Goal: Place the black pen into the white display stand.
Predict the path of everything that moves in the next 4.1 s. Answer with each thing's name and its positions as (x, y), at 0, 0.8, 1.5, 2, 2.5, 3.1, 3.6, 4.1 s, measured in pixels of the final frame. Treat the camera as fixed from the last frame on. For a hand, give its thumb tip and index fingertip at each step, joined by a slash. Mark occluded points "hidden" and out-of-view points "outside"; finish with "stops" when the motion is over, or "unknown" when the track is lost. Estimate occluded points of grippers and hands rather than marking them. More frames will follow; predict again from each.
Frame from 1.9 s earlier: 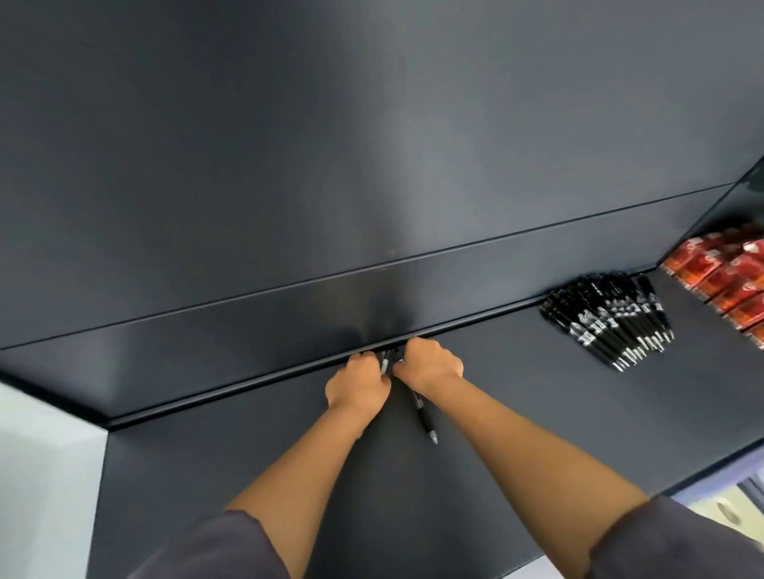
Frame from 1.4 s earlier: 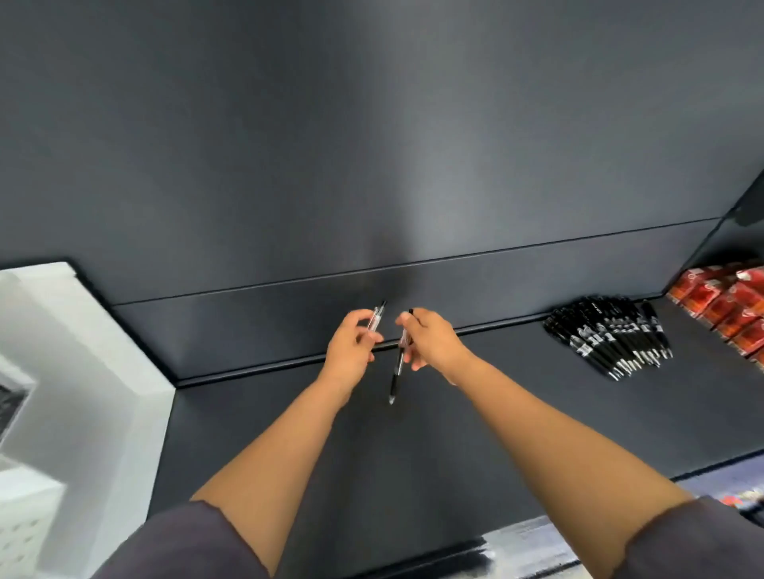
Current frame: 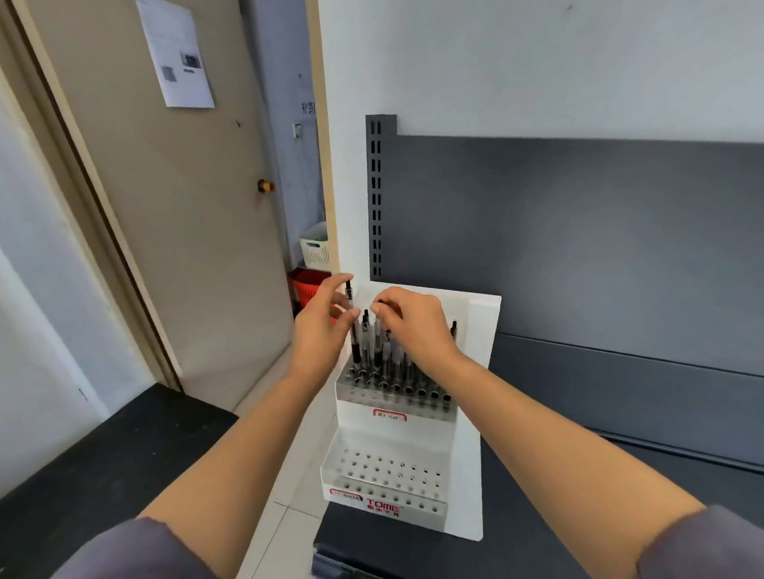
clear-barrel black pen: (353, 325) (356, 323) (355, 363) hidden hidden hidden hidden hidden
clear-barrel black pen: (378, 341) (374, 353) (377, 357) hidden hidden hidden hidden hidden
left hand: (355, 309)/(354, 274) (364, 328)/(358, 297) (361, 320)/(359, 321) (376, 295)/(375, 286) (724, 388)/(722, 376) outside outside outside
right hand: (373, 302)/(372, 309) (361, 319)/(367, 320) (367, 320)/(373, 322) (395, 307)/(397, 299) (740, 414)/(723, 403) outside outside outside

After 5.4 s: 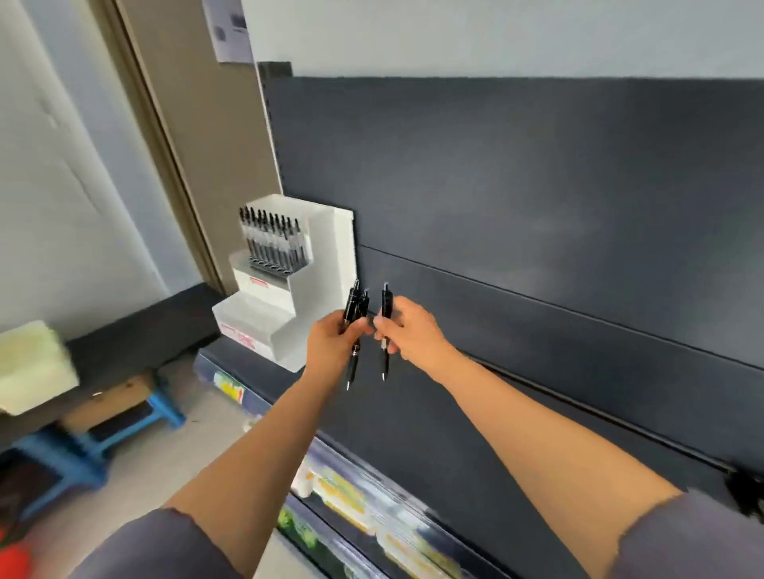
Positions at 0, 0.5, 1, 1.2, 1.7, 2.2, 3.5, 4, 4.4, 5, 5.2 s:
black pen: (386, 331) (270, 285) (270, 283) (271, 281) (270, 294) (270, 295) (273, 300) stops
black pen: (353, 339) (225, 307) (240, 292) (248, 285) (244, 282) (242, 286) (241, 269) (251, 274) (258, 292) stops
black pen: (351, 310) (218, 282) (233, 270) (241, 263) (246, 261) (247, 267) (242, 254) (246, 252) (246, 272) (258, 277) (251, 270)
left hand: (363, 321)/(367, 330) (228, 286)/(233, 285) (243, 275)/(245, 274) (252, 267)/(254, 265) (253, 265)/(256, 263) (253, 271)/(256, 269) (250, 259)/(254, 256) (243, 255)/(253, 257) (252, 269)/(252, 260) (258, 274)/(264, 266) (260, 273)/(254, 268)
right hand: (378, 321)/(378, 320) (271, 260)/(267, 259) (262, 266)/(262, 267) (262, 265)/(261, 268) (262, 276)/(264, 274) (272, 270)/(272, 271) (262, 240)/(258, 245) (262, 250)/(264, 252) (267, 267)/(269, 269) (268, 249)/(270, 257) (253, 246)/(256, 249)

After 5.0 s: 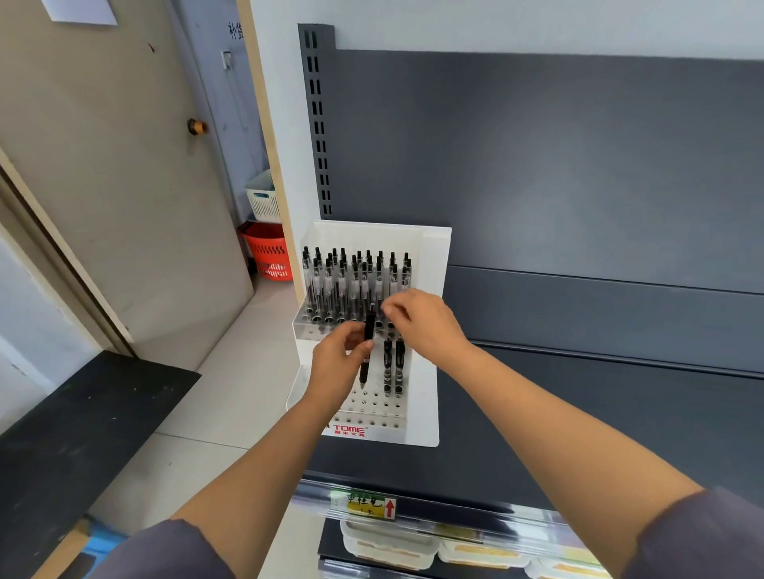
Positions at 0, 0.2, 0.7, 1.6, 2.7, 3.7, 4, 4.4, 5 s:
black pen: (368, 344) (370, 339) (381, 337) (375, 365) hidden hidden hidden hidden (376, 370)
black pen: hidden hidden hidden hidden hidden hidden outside outside (685, 432)
black pen: hidden hidden hidden hidden hidden hidden hidden outside (637, 421)
black pen: hidden hidden hidden hidden hidden hidden outside outside (634, 446)
black pen: hidden hidden hidden hidden hidden hidden hidden outside (635, 435)
left hand: (371, 340)/(368, 326) (379, 339)/(369, 334) (371, 326)/(373, 323) (352, 332)/(352, 328) outside outside outside outside (650, 437)/(661, 436)
right hand: (387, 304)/(382, 313) (371, 305)/(367, 308) (376, 292)/(378, 301) (375, 334)/(371, 321) outside outside outside outside (622, 399)/(624, 416)

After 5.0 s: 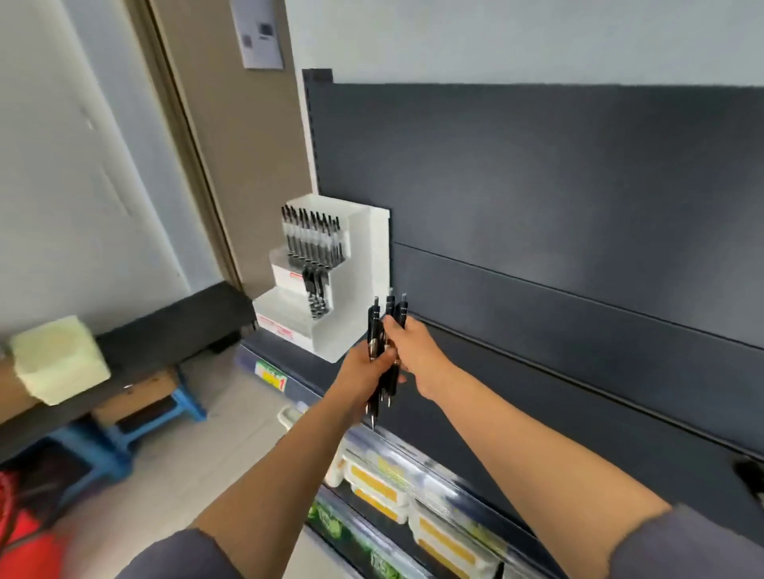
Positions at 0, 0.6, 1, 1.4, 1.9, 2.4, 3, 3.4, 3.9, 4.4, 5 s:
black pen: (400, 340) (281, 276) (291, 269) (287, 267) (294, 285) stops
black pen: (389, 334) (280, 279) (281, 256) (289, 251) (298, 256) (289, 250) (283, 266) (286, 272) (291, 283) stops
black pen: (375, 346) (270, 283) (271, 263) (281, 254) (289, 262) (281, 262) (269, 257) (269, 259) (273, 263) (272, 276) (267, 273)
black pen: (380, 340) (254, 280) (258, 259) (265, 247) (265, 250) (256, 251) (246, 249) (246, 249) (249, 247) (252, 251) (248, 238)
left hand: (395, 348)/(402, 351) (272, 298)/(272, 297) (276, 275)/(275, 271) (285, 263)/(287, 255) (288, 266)/(295, 257) (283, 271)/(284, 262) (270, 261)/(270, 262) (272, 263)/(269, 263) (270, 261)/(276, 259) (274, 268)/(278, 262) (276, 259)/(278, 254)
right hand: (385, 318)/(379, 327) (289, 259)/(287, 262) (297, 240)/(297, 247) (287, 244)/(287, 247) (300, 262)/(305, 262) (292, 229)/(294, 237) (289, 243)/(283, 243) (289, 252)/(285, 253) (295, 260)/(297, 262) (289, 250)/(293, 255) (278, 247)/(273, 248)

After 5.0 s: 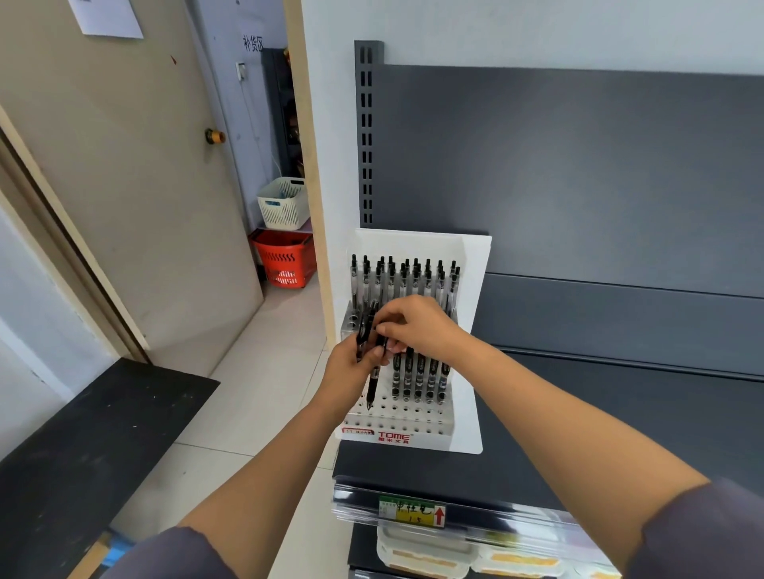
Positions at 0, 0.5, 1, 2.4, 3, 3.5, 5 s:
black pen: (363, 332) (350, 336) (348, 338) (359, 352) (368, 368) (408, 375) hidden
left hand: (383, 344)/(389, 337) (365, 342)/(367, 347) (345, 349)/(353, 346) (343, 348)/(344, 345) (355, 359)/(356, 354) (604, 374)/(598, 370) outside
right hand: (381, 326)/(374, 328) (383, 326)/(384, 333) (372, 336)/(385, 335) (362, 318)/(363, 319) (369, 340)/(373, 332) (626, 390)/(617, 384) outside

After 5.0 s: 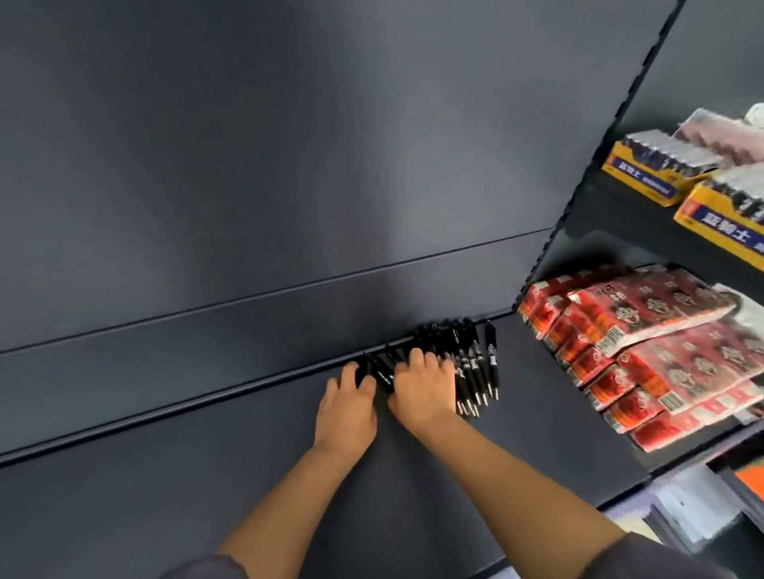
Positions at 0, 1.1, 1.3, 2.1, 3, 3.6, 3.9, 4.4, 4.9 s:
left hand: (368, 401)/(370, 383) outside outside unknown
right hand: (392, 389)/(404, 370) outside outside unknown

